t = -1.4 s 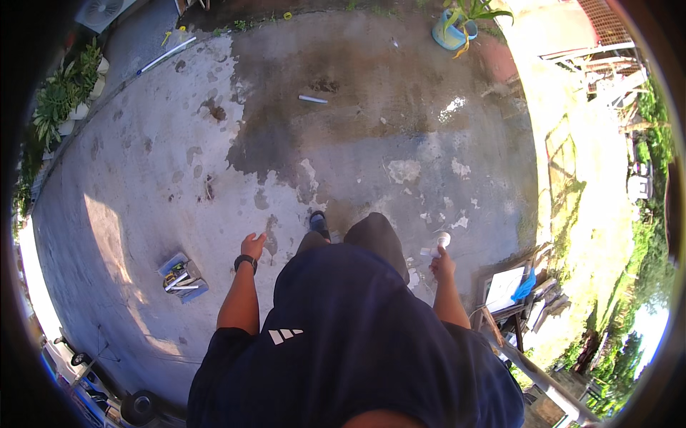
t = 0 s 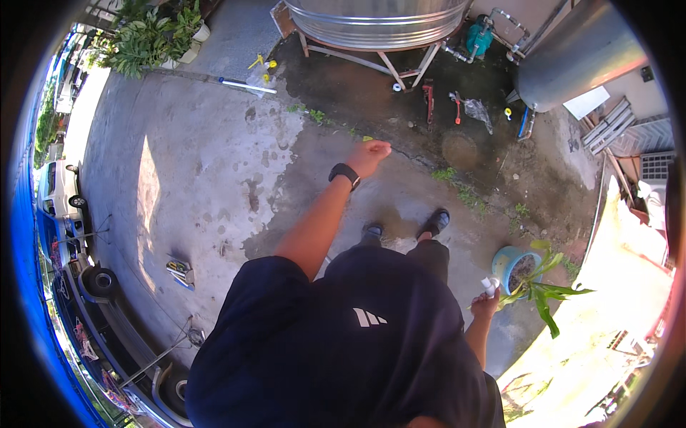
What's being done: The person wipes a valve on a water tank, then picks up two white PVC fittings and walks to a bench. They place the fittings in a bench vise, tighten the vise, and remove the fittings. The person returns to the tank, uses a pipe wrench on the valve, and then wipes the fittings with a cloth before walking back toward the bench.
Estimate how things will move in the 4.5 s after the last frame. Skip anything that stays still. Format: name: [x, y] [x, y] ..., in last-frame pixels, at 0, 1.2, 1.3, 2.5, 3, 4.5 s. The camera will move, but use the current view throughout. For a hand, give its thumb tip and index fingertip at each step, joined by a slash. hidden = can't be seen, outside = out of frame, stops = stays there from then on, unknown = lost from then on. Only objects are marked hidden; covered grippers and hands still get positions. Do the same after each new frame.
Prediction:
white PVC elbow fitting assembly: [490, 287] [303, 103] [300, 104] [290, 135] [282, 140] [402, 119]
yellow pipe cutter: [257, 61] [257, 61] [257, 61] [256, 58] [275, 54] [593, 96]
left hand: [385, 153]/[382, 150] [311, 105]/[299, 99] [308, 108]/[296, 103] [294, 128]/[292, 134] [289, 136]/[284, 144] [409, 126]/[394, 122]
right hand: [501, 285]/[488, 287] [312, 99]/[306, 93] [306, 101]/[299, 96] [260, 63]/[266, 62] [281, 58]/[285, 63] [584, 91]/[578, 85]

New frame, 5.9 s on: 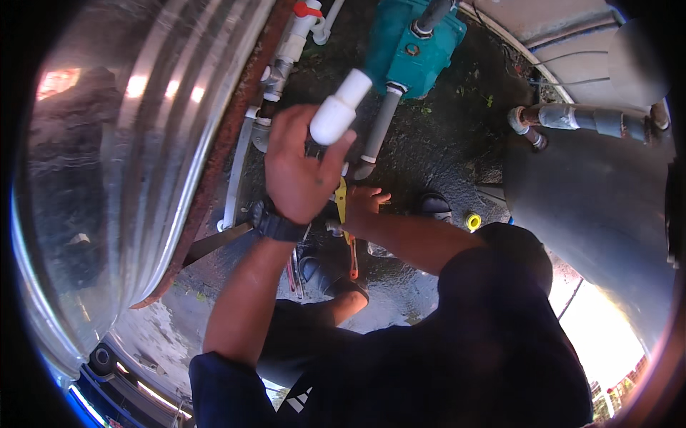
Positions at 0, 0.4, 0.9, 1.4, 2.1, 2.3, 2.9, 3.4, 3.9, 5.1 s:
white PVC elbow fitting assembly: [337, 111] [318, 76] [335, 70] [333, 19] [326, 15] [322, 17] [322, 17] [321, 17] [322, 16] [330, 11]
left hand: [346, 139]/[320, 114] [351, 96]/[313, 89] [364, 99]/[324, 95] [307, 191]/[290, 181] [333, 237]/[318, 210] [318, 229]/[302, 201] [307, 221]/[288, 191] [305, 215]/[285, 187] [300, 214]/[281, 188] [332, 136]/[329, 133]
right hand: [347, 226]/[359, 193] [362, 177]/[378, 155] [344, 75]/[348, 62] outside [327, 3]/[315, 2] outside/[317, 2] outside outside outside outside

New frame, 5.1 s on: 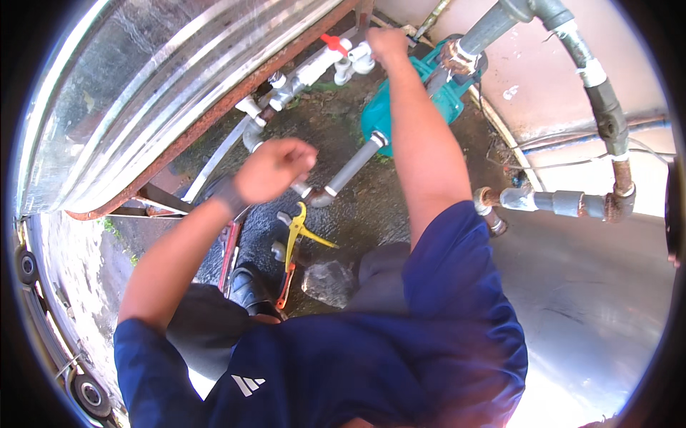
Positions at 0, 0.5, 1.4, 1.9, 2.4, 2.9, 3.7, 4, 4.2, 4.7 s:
left hand: [309, 159]/[309, 158] [348, 80]/[331, 72] [336, 75]/[333, 78] [337, 69]/[334, 72] [341, 70]/[337, 66] [342, 69]/[336, 67] [341, 71]/[335, 71] stops
right hand: [371, 32]/[368, 44] [369, 35]/[369, 41] [356, 36]/[355, 44] stops

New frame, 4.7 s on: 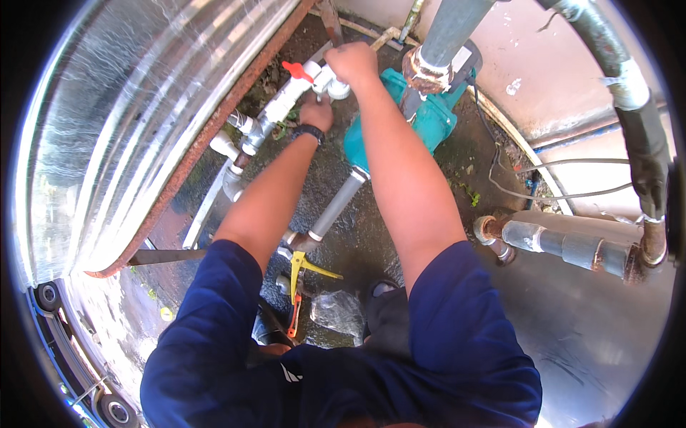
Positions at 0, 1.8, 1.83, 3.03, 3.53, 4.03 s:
white PVC elbow fitting assembly: [330, 82] [201, 285] [203, 284] [240, 284] stops
yellow pipe cutter: [299, 262] [297, 263] [298, 262] [247, 278] stops
left hand: [327, 95]/[318, 94] [203, 289]/[194, 271] [204, 288]/[196, 269] [225, 273]/[235, 268] stops
right hand: [330, 52]/[333, 60] [284, 279]/[304, 262] [287, 276]/[309, 259] [262, 293]/[244, 266] [257, 290]/[243, 264] [257, 288]/[244, 264]

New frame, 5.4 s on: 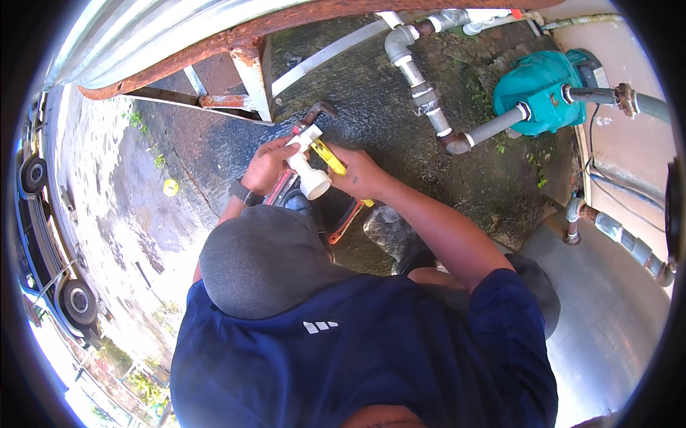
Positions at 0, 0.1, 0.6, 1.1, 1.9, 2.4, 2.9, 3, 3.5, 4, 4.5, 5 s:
white PVC elbow fitting assembly: [305, 166] [306, 165] [303, 172] [302, 173] [309, 156] [315, 156] [301, 168] [300, 167] [302, 161] [284, 174] [299, 172] [316, 168]
yellow pipe cutter: [329, 157] [330, 158] [327, 163] [323, 165] [333, 148] [341, 145] [339, 146] [342, 145] [344, 146] [333, 155] [373, 160] [375, 171]
left hand: [295, 143]/[304, 140] [296, 142]/[305, 140] [313, 144]/[310, 138] [312, 145]/[304, 137] [285, 121]/[311, 131] [304, 126]/[319, 136] [311, 138]/[314, 157] [316, 139]/[315, 157] [317, 136]/[319, 157] [294, 142]/[306, 162] [295, 146]/[302, 151] [307, 171]/[313, 146]
right hand: [330, 176]/[321, 143] [331, 177]/[322, 144] [329, 182]/[322, 151] [331, 200]/[334, 173] [345, 181]/[352, 161] [358, 170]/[362, 149] [365, 162]/[363, 141] [368, 160]/[368, 142] [365, 164]/[374, 155] [358, 177]/[368, 165] [376, 191]/[403, 159] [339, 151]/[341, 143]

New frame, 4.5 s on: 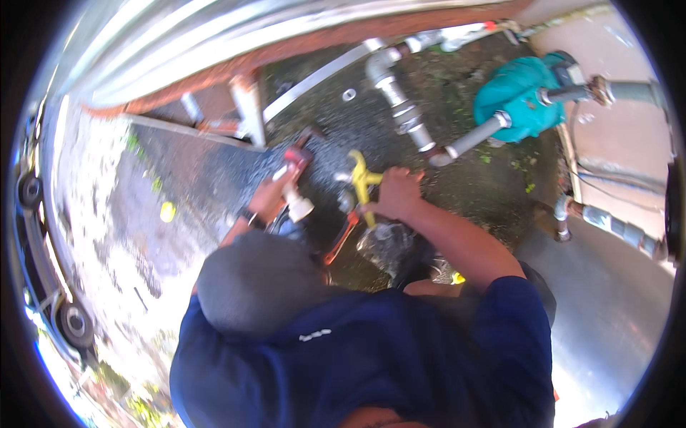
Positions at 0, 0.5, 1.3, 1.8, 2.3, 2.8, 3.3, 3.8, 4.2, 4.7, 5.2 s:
white PVC elbow fitting assembly: [293, 195] [308, 189] [297, 178] [295, 172] [297, 177] [296, 173] [303, 189] [297, 196] [276, 201] [275, 208] [213, 194]
left hand: [288, 169]/[295, 174] [300, 192]/[304, 168] [306, 189]/[305, 162] [304, 184]/[299, 160] [306, 185]/[301, 166] [300, 177]/[297, 163] [297, 184]/[295, 164] [296, 181]/[314, 172] [284, 184]/[308, 196] [285, 202]/[295, 198] [215, 186]/[215, 181]
right hand: [367, 210]/[391, 177] [329, 171]/[330, 164] [314, 185]/[308, 179] [315, 188]/[306, 177] [312, 200]/[305, 180] [311, 185]/[307, 178] [338, 140]/[340, 147] [349, 165]/[343, 149] [328, 199]/[318, 179] [361, 176]/[349, 141] [339, 202]/[337, 197]

